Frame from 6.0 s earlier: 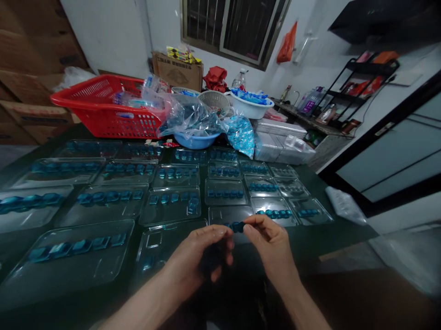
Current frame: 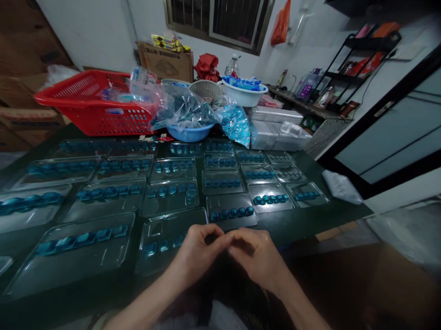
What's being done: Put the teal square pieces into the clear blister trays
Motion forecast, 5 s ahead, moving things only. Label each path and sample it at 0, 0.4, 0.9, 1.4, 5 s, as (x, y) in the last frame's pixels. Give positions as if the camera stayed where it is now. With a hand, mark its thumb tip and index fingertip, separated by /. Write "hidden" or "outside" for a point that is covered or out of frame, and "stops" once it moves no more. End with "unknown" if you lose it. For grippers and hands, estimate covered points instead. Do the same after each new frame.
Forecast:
left hand: (232, 234)/(227, 247) (229, 239)/(230, 242) (227, 232)/(227, 243) (232, 232)/(225, 242) (214, 207)/(222, 207)
right hand: (233, 248)/(225, 244) (232, 241)/(225, 238) (230, 238)/(223, 226) (233, 244)/(229, 232) (315, 182)/(316, 180)

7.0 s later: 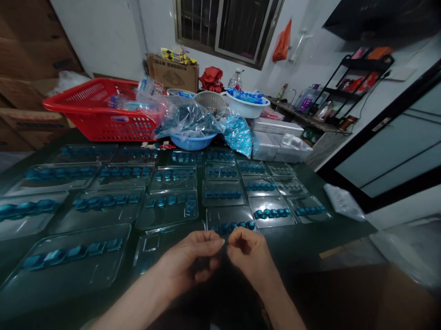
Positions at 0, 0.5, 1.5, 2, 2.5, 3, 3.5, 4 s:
handful of teal square pieces: (201, 264) (203, 255) hidden hidden (204, 231) hidden hidden hidden
teal square piece: hidden hidden hidden hidden (216, 216) (227, 233) stops
left hand: (222, 241)/(216, 247) (220, 233)/(217, 232) unknown
right hand: (228, 247)/(232, 251) (233, 242)/(233, 237) (292, 180)/(292, 182) (280, 181)/(281, 182) (277, 182)/(279, 175) (233, 238)/(230, 236) (233, 238)/(226, 235) (234, 242)/(226, 239)

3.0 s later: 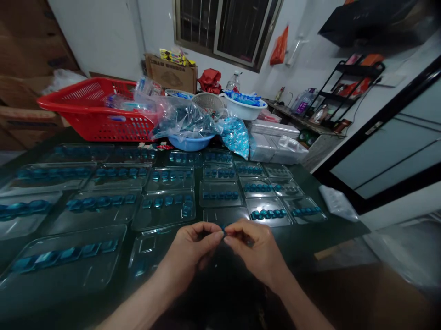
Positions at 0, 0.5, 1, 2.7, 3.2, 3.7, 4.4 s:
handful of teal square pieces: hidden hidden hidden hidden (206, 233) (207, 255) (206, 262)
left hand: (221, 233)/(222, 235) (223, 238)/(225, 231) (224, 236)/(231, 233) unknown
right hand: (229, 239)/(226, 238) (229, 239)/(223, 237) (231, 243)/(222, 240) (284, 182)/(286, 184) (282, 182)/(286, 185) (226, 245)/(219, 248) (229, 236)/(229, 240)

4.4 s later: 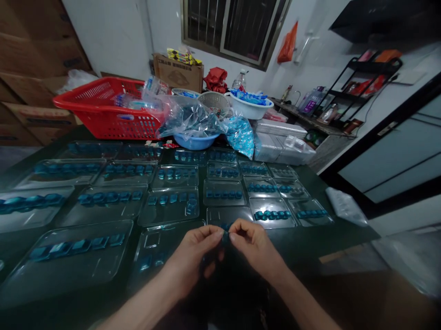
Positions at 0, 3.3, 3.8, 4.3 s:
handful of teal square pieces: (209, 259) (213, 226) hidden hidden
teal square piece: hidden (222, 215) (217, 225) (214, 236)
left hand: (222, 232)/(228, 238) (220, 209)/(220, 212) (214, 218)/(217, 219) (214, 229)/(220, 232)
right hand: (232, 235)/(232, 239) (290, 185)/(292, 187) (225, 231)/(221, 222) (223, 248)/(215, 241)

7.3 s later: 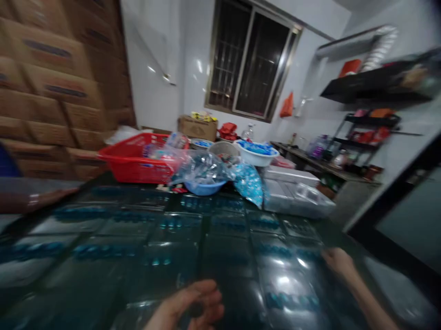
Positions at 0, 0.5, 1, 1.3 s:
handful of teal square pieces: hidden (174, 318) outside hidden
teal square piece: hidden hidden (191, 322) (201, 318)

